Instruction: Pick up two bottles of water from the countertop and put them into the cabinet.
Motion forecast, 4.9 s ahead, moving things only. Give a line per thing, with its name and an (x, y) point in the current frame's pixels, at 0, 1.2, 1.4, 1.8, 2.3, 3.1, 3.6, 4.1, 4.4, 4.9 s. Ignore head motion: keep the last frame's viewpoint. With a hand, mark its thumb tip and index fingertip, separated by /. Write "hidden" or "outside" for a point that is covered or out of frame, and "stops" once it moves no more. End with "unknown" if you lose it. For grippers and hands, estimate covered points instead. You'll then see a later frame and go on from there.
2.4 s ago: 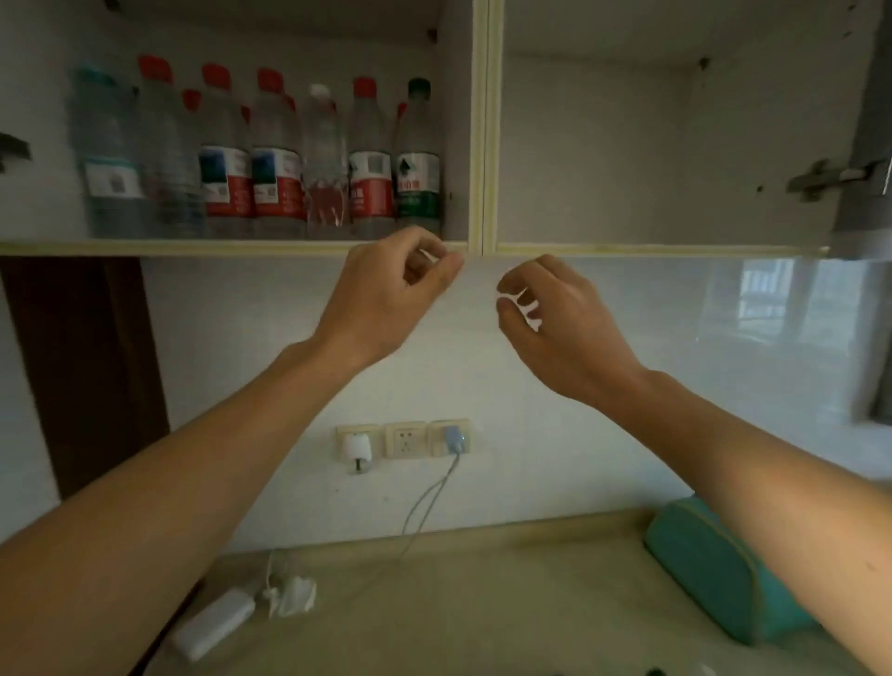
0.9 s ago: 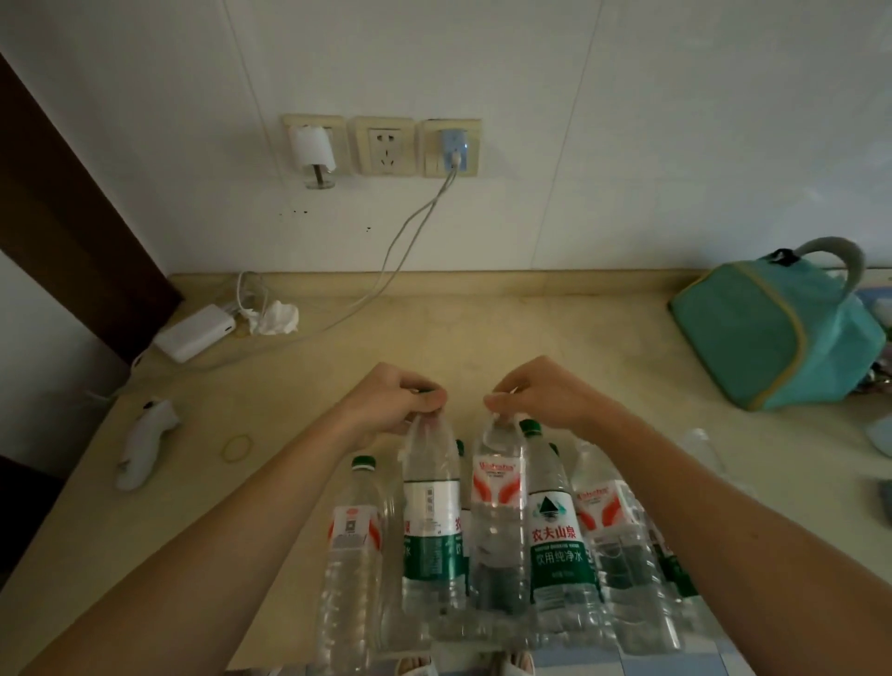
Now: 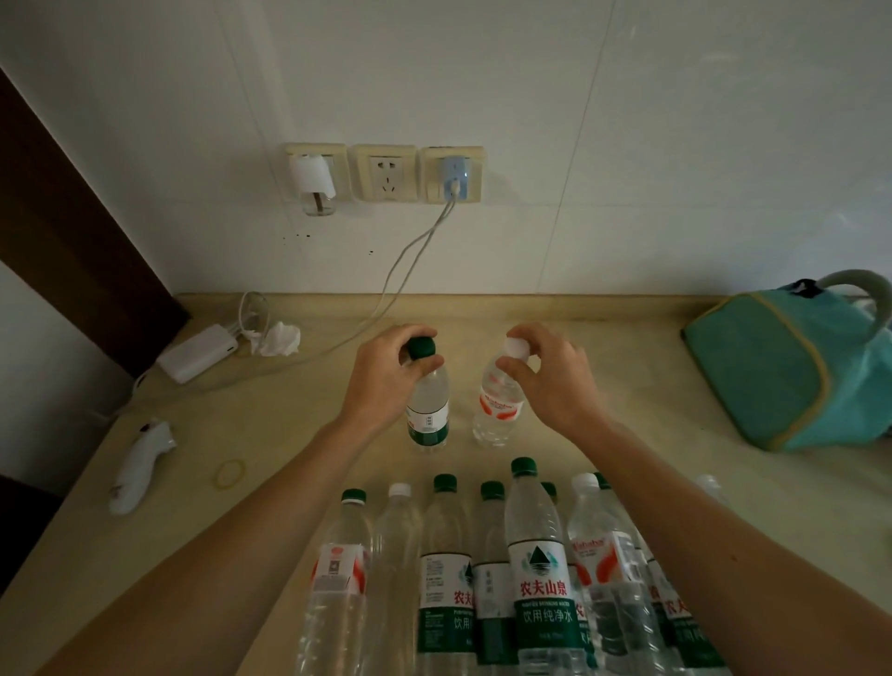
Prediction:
green-capped water bottle: (426, 397) (427, 377) (474, 316) outside hidden hidden outside outside outside hidden
white-capped bottle with red label: (500, 396) (540, 365) (590, 332) outside hidden hidden hidden hidden hidden hidden
left hand: (439, 359)/(435, 331) (449, 408)/(418, 361) (492, 363)/(461, 298) outside unknown
right hand: (499, 358)/(505, 337) (510, 399)/(539, 363) (545, 366)/(586, 321) outside unknown

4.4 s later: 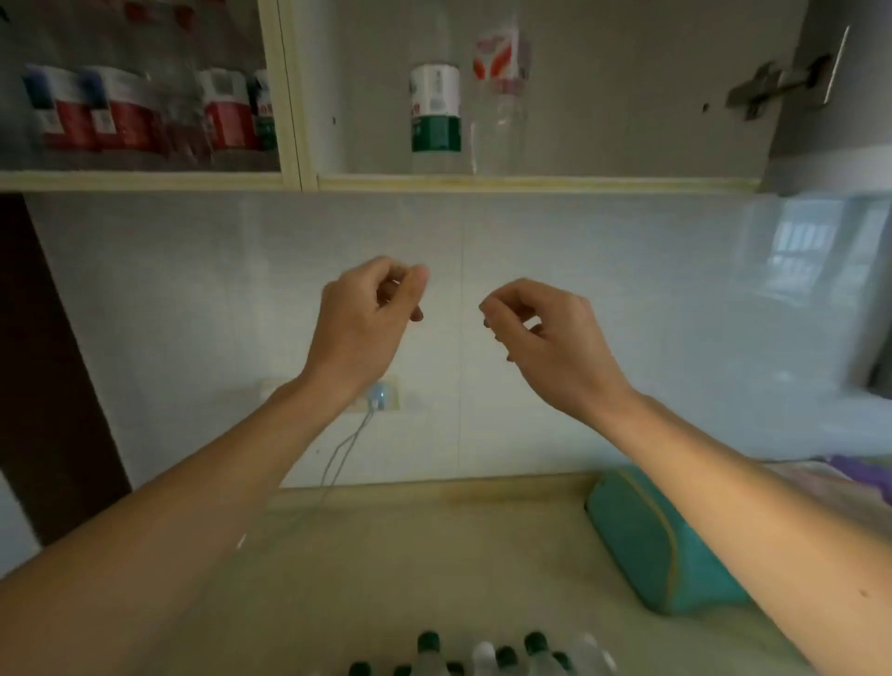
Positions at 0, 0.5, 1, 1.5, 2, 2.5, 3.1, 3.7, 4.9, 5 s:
green-capped water bottle: outside outside outside outside (432, 551) (436, 559) (432, 562) (431, 566) outside outside
white-capped bottle with red label: outside outside outside outside (477, 555) (486, 556) (492, 562) (495, 563) outside outside
left hand: (420, 264)/(420, 290) (394, 593)/(390, 603) (439, 630)/(427, 625) (444, 595)/(446, 594) (442, 509)/(440, 487) (442, 530)/(440, 507) (461, 581)/(417, 532) (457, 587)/(422, 558) outside outside
right hand: (494, 303)/(488, 323) (450, 584)/(451, 610) (465, 658)/(472, 633) (473, 613)/(488, 592) (473, 532)/(481, 509) (478, 533)/(484, 509) (476, 596)/(499, 545) (481, 595)/(502, 566) outside outside

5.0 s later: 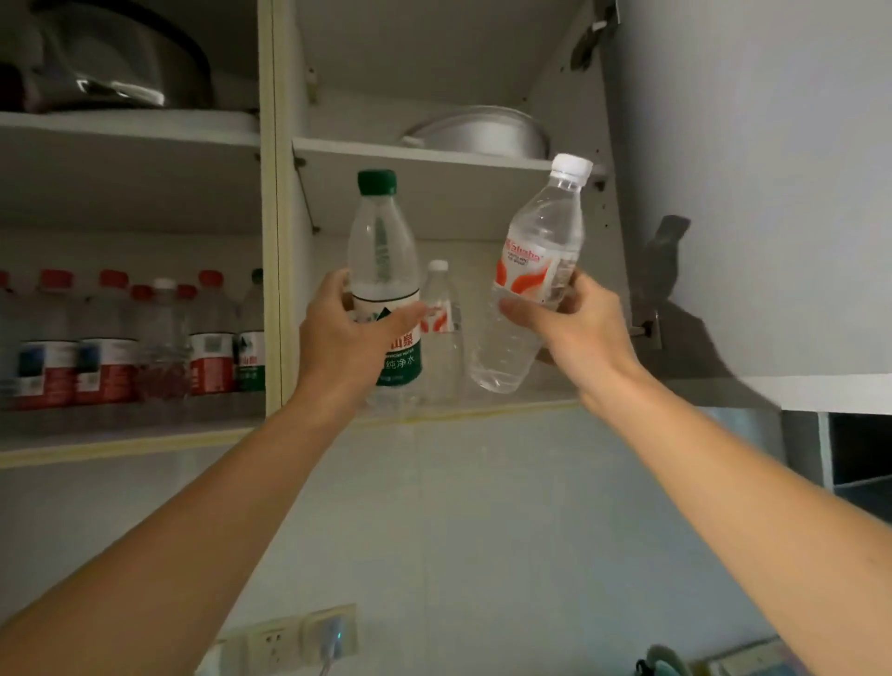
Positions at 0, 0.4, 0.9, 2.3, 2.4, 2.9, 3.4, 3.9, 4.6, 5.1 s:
green-capped water bottle: (386, 290) (389, 323) (397, 331) (432, 334) (433, 333) (452, 339) stops
white-capped bottle with red label: (530, 276) (495, 310) (485, 323) stops
left hand: (423, 302)/(382, 277) (412, 317)/(388, 311) (417, 339)/(395, 331) (442, 346)/(425, 345) (441, 340)/(423, 341) (449, 408)/(450, 438) outside outside outside outside
right hand: (499, 301)/(521, 277) (477, 327)/(487, 311) (468, 350)/(483, 323) (470, 366)/(480, 340) (476, 357)/(490, 331) (516, 451)/(509, 458) outside outside outside outside

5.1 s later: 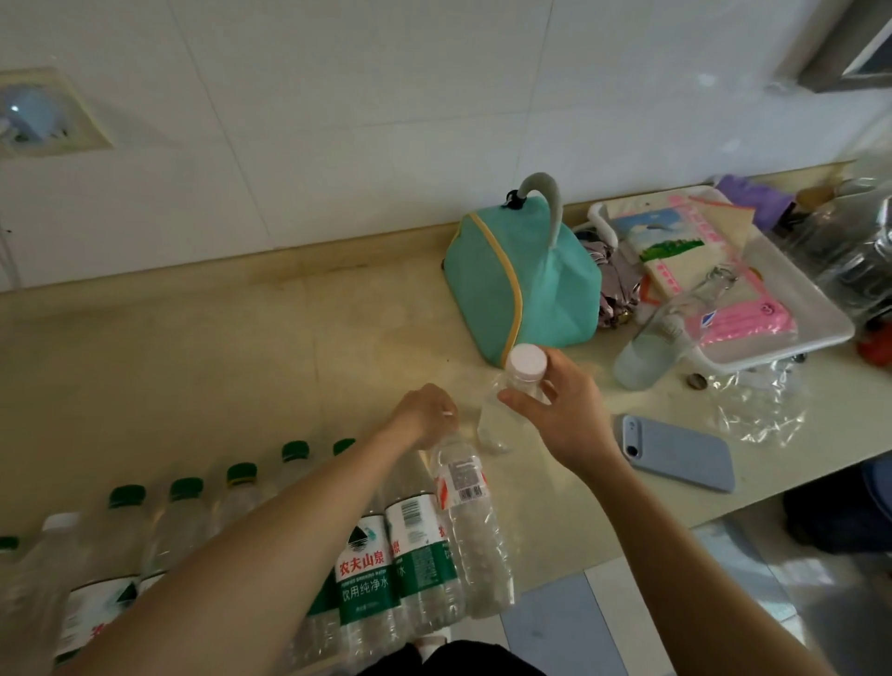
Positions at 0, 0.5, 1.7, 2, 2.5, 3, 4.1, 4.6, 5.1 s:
white-capped bottle with red label: (471, 518) (461, 409) (446, 399) (307, 317) hidden hidden hidden hidden hidden
clear unlabeled bottle with wide white cap: (510, 400) (518, 400) (516, 388) (453, 302) hidden hidden hidden hidden hidden
left hand: (451, 418)/(450, 418) (476, 368)/(489, 344) (483, 425)/(437, 367) (393, 343)/(334, 265) unknown
right hand: (497, 394)/(515, 357) (501, 400)/(517, 367) (491, 420)/(516, 377) (446, 341)/(485, 276) unknown

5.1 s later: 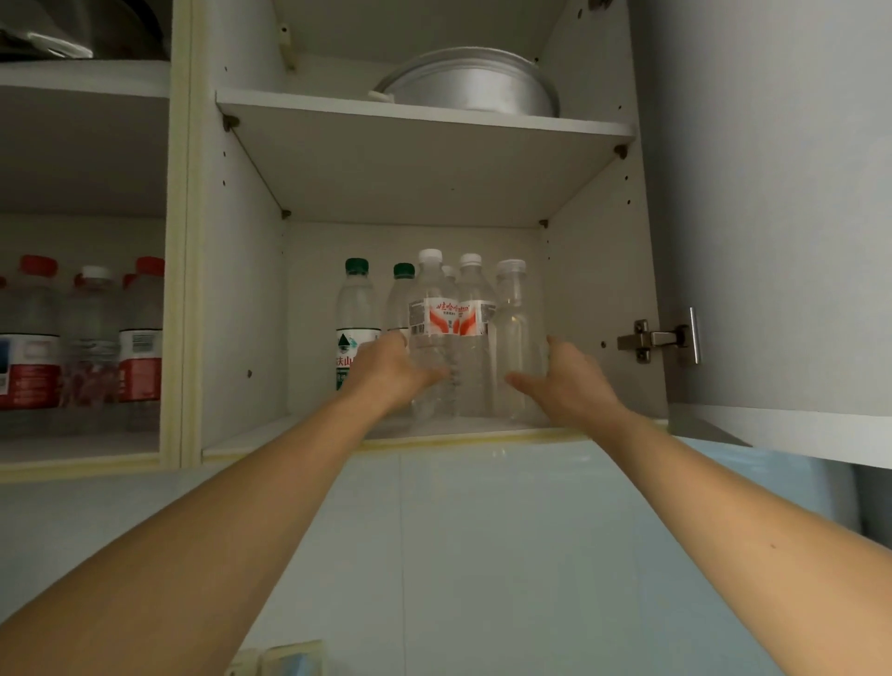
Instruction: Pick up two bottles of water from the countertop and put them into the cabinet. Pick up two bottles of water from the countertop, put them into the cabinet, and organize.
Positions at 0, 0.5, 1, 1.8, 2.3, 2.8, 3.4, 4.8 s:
white-capped bottle with red label: (432, 337) (431, 318) stops
left hand: (454, 362)/(424, 354) (451, 536)/(436, 527) outside outside outside outside outside outside/(439, 629)
right hand: (507, 376)/(531, 350) (536, 601)/(522, 576) outside outside outside outside outside outside/(591, 672)

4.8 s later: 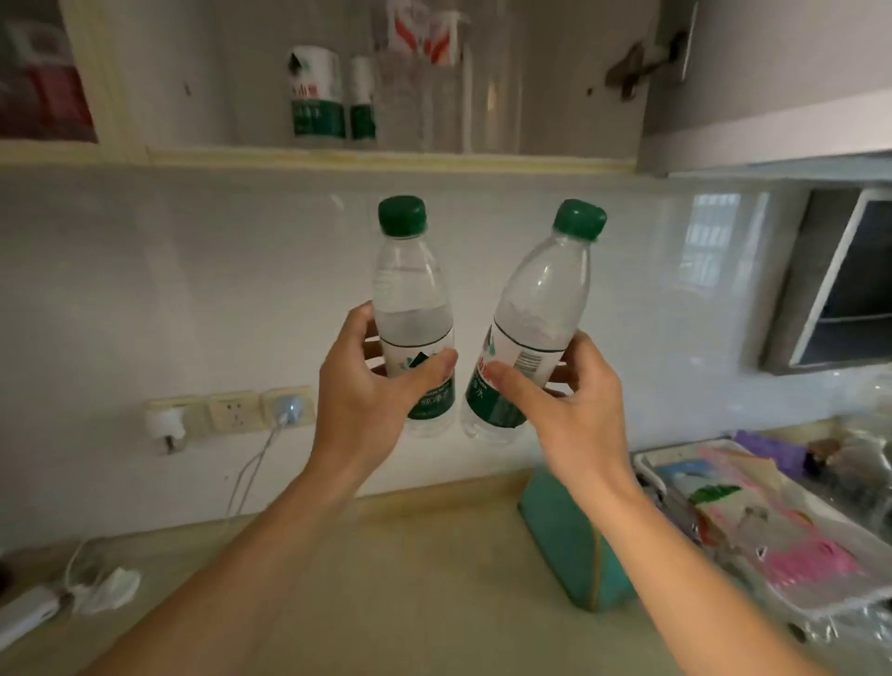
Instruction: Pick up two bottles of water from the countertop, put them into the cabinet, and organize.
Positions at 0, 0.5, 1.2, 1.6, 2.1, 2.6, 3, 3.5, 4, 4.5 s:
green-capped water bottle: (315, 77) (315, 77) (315, 77) (315, 77) (315, 77) (315, 77) (315, 77) (311, 61) (299, 58) (280, 55)
green-capped water bottle: (362, 86) (362, 86) (362, 86) (362, 86) (362, 86) (362, 86) (362, 86) (362, 86) (362, 86) (367, 64)
white-capped bottle with red label: (404, 63) (404, 63) (404, 63) (404, 63) (404, 63) (404, 63) (404, 63) (417, 55) (425, 65) (427, 64)
green-capped water bottle: (415, 321) outside outside (457, 10) (482, 18) outside stops
green-capped water bottle: (532, 323) outside (533, 27) (548, 43) (553, 57) (554, 55) (553, 46) stops
left hand: (449, 355)/(403, 312) outside (454, 26)/(426, 42) (484, 46)/(447, 76) (503, 58)/(474, 80) (434, 25)/(416, 15) (328, 26)/outside (341, 79)/(305, 34) (331, 82)/(287, 37) (315, 80)/(265, 30)
right hand: (493, 366)/(525, 336) outside (507, 56)/(528, 44) (525, 61)/(545, 52) (533, 81)/(562, 63) (532, 84)/(549, 70) (390, 15)/outside (389, 111)/(376, 76) (403, 133)/(389, 90) (326, 22)/outside

